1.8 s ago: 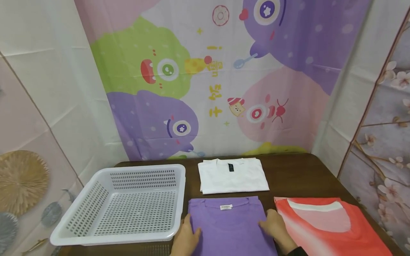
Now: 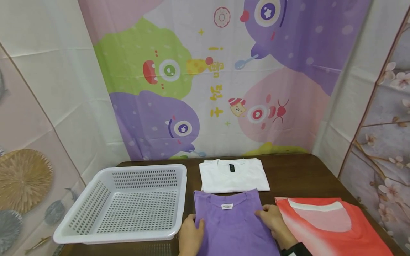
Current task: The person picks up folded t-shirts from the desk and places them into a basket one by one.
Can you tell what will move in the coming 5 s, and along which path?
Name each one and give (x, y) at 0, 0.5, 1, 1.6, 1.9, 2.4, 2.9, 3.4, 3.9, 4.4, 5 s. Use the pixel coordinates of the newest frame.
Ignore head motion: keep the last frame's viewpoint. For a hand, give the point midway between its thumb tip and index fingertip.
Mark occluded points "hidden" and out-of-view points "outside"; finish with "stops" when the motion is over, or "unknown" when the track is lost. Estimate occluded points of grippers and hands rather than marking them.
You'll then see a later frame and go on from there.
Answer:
folded purple t-shirt: (233, 225) (234, 224) (232, 222) (231, 217) (226, 214) (214, 211) (195, 209) (181, 204) (168, 201) (158, 198) (145, 196)
left hand: (199, 213) (203, 214) (202, 211) (198, 207) (193, 202) (176, 197) (154, 196) (139, 194) (126, 194) (117, 192) (101, 190)
right hand: (251, 208) (251, 207) (251, 204) (251, 201) (249, 197) (239, 192) (224, 190) (213, 185) (204, 182) (195, 181) (184, 179)

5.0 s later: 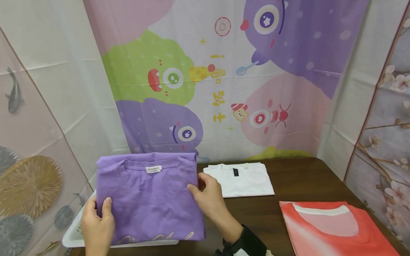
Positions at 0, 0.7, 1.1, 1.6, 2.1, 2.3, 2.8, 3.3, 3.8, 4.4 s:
folded purple t-shirt: (150, 199) (135, 195) (128, 191) (126, 192) (127, 200) (127, 202) (127, 206) (127, 209) (129, 209) (143, 209)
left hand: (108, 194) (94, 192) (89, 188) (88, 188) (90, 195) (90, 198) (91, 207) (92, 215) (97, 215) (115, 206)
right hand: (188, 182) (179, 182) (173, 177) (168, 177) (166, 187) (166, 191) (165, 198) (165, 202) (167, 202) (178, 194)

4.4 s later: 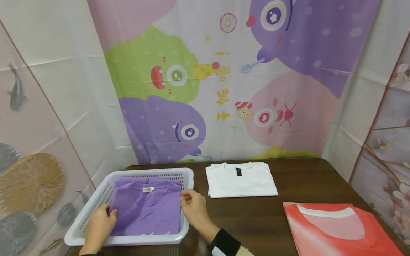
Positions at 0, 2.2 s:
left hand: (117, 205) (156, 226)
right hand: (181, 194) (208, 213)

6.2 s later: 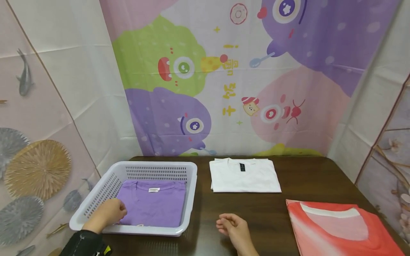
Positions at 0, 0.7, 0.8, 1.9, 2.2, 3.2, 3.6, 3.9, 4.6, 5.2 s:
folded white t-shirt: (244, 176) (244, 176) (244, 176) (244, 176) (244, 176) (244, 176) (243, 177) (242, 180) (241, 194) (242, 200)
right hand: (217, 213) (233, 202) (238, 199) (278, 185) (279, 183) (273, 184) (273, 185) (272, 188) (275, 204) (270, 205)

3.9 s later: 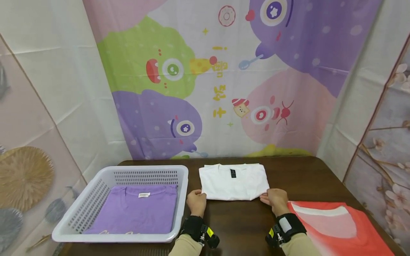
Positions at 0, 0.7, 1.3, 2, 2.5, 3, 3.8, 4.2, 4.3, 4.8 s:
folded white t-shirt: (234, 182) (233, 196) (234, 202) (234, 213) (235, 226) (237, 235) (237, 233) stops
left hand: (201, 190) (197, 205) (196, 204) (197, 212) (194, 226) (196, 223) (199, 213) (200, 211) (200, 210) (204, 208)
right hand: (264, 189) (267, 205) (262, 206) (265, 219) (271, 231) (267, 226) unknown

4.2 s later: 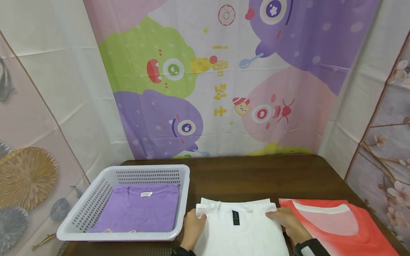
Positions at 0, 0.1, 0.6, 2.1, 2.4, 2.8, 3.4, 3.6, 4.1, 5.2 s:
folded white t-shirt: (238, 231) (239, 231) (240, 229) (238, 228) (232, 225) (217, 221) (175, 213) (162, 208) (134, 192) (125, 206)
left hand: (201, 209) (202, 209) (206, 207) (199, 209) (191, 204) (173, 200) (130, 195) (117, 191) (87, 179) (83, 199)
right hand: (265, 210) (265, 209) (262, 209) (264, 208) (262, 204) (251, 201) (212, 190) (201, 187) (179, 179) (166, 195)

